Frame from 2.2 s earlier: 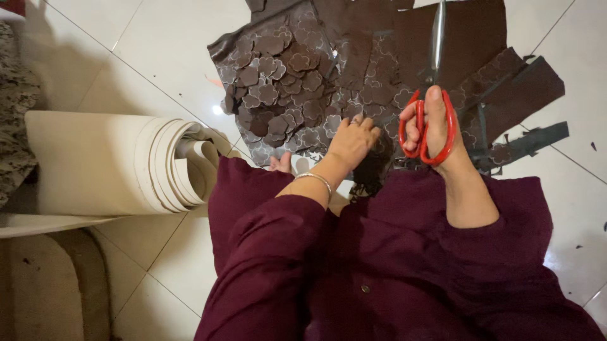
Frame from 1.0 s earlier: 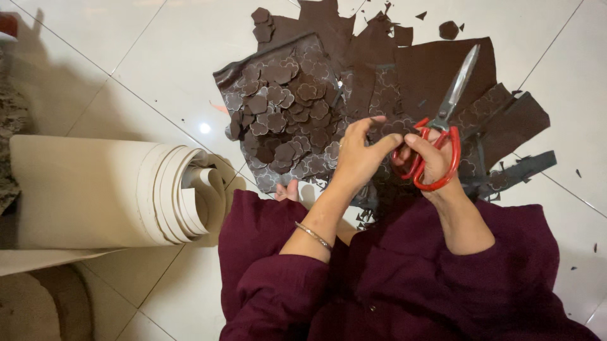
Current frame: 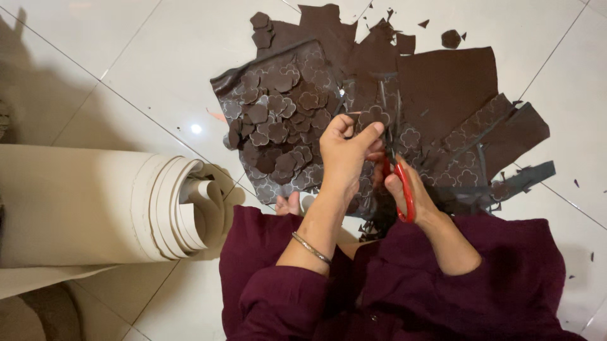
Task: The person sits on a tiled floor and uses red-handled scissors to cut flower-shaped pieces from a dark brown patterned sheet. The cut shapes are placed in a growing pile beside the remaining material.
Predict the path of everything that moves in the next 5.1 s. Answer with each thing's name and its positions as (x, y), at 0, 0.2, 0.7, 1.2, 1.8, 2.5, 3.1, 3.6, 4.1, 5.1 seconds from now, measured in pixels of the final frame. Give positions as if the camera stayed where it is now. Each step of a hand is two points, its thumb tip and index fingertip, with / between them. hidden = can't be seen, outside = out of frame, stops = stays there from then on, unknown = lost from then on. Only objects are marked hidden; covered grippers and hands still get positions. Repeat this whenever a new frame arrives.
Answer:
red-handled scissors: (395, 159) (400, 152) (403, 151) (402, 148) (406, 149) (405, 151) (403, 151) (406, 149) stops
left hand: (378, 129)/(369, 124) (386, 117)/(374, 111) (391, 124)/(380, 115) (387, 124)/(378, 109) (381, 121)/(374, 106) (384, 127)/(379, 110) (386, 125)/(381, 108) (382, 124)/(378, 108) (389, 128)/(376, 138) (389, 130)/(373, 144)
right hand: (391, 184)/(371, 161) (400, 175)/(374, 156) (412, 183)/(381, 164) (420, 181)/(385, 171) (432, 180)/(402, 181) (436, 182)/(398, 181) (432, 182)/(396, 181) (435, 176)/(407, 185) (435, 181)/(387, 165) (442, 182)/(400, 182)

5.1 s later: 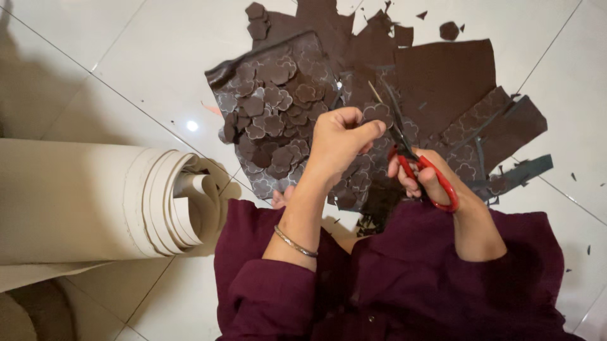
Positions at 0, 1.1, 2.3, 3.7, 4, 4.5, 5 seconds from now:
red-handled scissors: (402, 144) (399, 145) (458, 115) (397, 142) (398, 143) stops
brown flower-outlined piece: (377, 116) (375, 115) (400, 132) (375, 110) stops
left hand: (383, 123)/(367, 137) (384, 118)/(380, 119) (397, 142)/(398, 123) (383, 115)/(378, 100) (383, 115)/(377, 100) (384, 115)/(379, 98) (381, 116)/(375, 100)
right hand: (433, 173)/(395, 175) (430, 169)/(392, 176) (417, 135)/(415, 140) (417, 167)/(376, 156) (420, 167)/(383, 167) (425, 170)/(393, 172) (430, 169)/(405, 176)

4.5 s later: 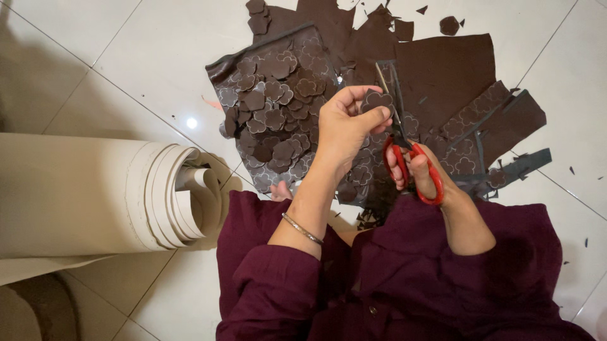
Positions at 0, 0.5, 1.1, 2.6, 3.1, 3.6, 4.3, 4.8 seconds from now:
red-handled scissors: (400, 136) (403, 137) (411, 134) (416, 138) (414, 140) (411, 139) (407, 138) (406, 139)
left hand: (385, 108)/(381, 91) (383, 109)/(376, 93) (389, 114)/(387, 108) (381, 114)/(383, 108) (382, 103)/(379, 100) (386, 104)/(381, 100) (383, 102)/(379, 96) (384, 104)/(380, 101)
right hand: (427, 161)/(394, 166) (431, 161)/(405, 170) (435, 161)/(388, 151) (449, 163)/(417, 170) (446, 164)/(413, 171) (444, 163)/(406, 167) stops

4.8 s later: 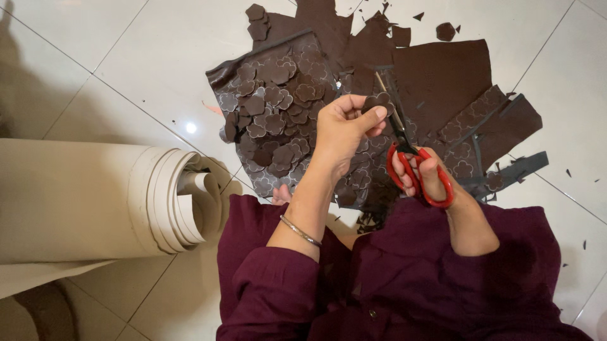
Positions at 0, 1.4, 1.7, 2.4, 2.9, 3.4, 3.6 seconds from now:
red-handled scissors: (404, 143) (442, 117) (439, 118) (426, 123) (456, 114) (454, 115) (439, 114)
small brown cut piece: hidden (331, 120) (375, 123) (346, 116) hidden hidden hidden
small brown cut piece: hidden hidden hidden hidden hidden (365, 127) (387, 120)
left hand: (383, 108)/(378, 105) (343, 144)/(339, 133) (383, 131)/(379, 129) (339, 117)/(345, 112) (353, 141)/(357, 128) (357, 123)/(361, 120) (375, 118)/(382, 114)
right hand: (438, 165)/(403, 174) (441, 125)/(409, 149) (408, 133)/(404, 140) (403, 142)/(400, 146) (425, 129)/(420, 136) (423, 128)/(418, 136) (411, 131)/(408, 138)

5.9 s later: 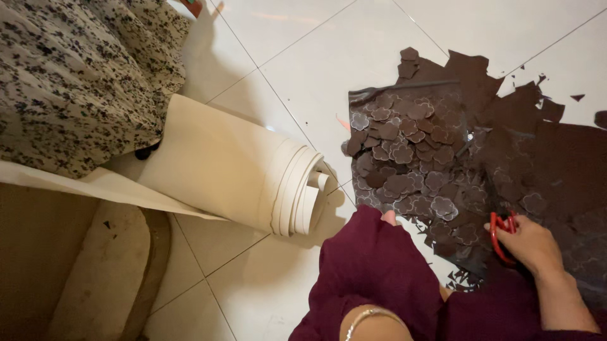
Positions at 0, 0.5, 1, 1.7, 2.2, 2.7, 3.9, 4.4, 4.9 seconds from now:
red-handled scissors: (501, 216) (511, 202) (531, 198) (531, 198) (531, 198) (531, 198) (531, 198) (524, 198) (547, 206)
dark brown scrap sheet: (505, 152) (505, 152) (505, 152) (505, 152) (493, 146) (512, 133) (481, 158) (539, 161) (539, 161)
right hand: (487, 226)/(509, 232) (508, 220)/(531, 219) (444, 232)/(445, 202) (453, 165)/(460, 147) (475, 145)/(482, 147) (559, 122)/(555, 126) (474, 176)/(501, 147) (501, 231)/(523, 212) (509, 230)/(511, 228)

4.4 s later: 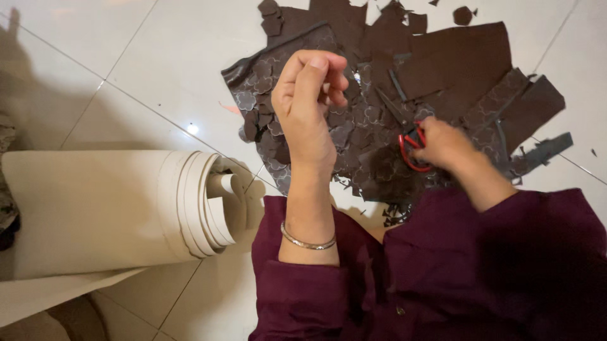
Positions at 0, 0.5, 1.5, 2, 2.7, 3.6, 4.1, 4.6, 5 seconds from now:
red-handled scissors: (406, 128) (426, 127) outside outside outside outside outside outside outside
brown strip with flower outlines: (496, 100) (496, 100) (496, 100) (496, 100) (496, 100) (496, 100) (483, 98) (509, 71) hidden
left hand: (316, 60)/(336, 66) (402, 105)/(398, 99) (369, 160)/(365, 141) (349, 155)/(357, 139) (403, 131)/(409, 106) (440, 129)/(442, 114) (446, 135)/(443, 110) (460, 115)/(452, 109) (436, 146)/(413, 90)
right hand: (415, 151)/(427, 126) (421, 147)/(423, 144) (534, 100)/(513, 96) (542, 92)/(531, 94) (569, 93)/(560, 94) (568, 102)/(569, 98) (550, 100)/(551, 99) (475, 104)/(480, 100) (452, 121)/(467, 109)

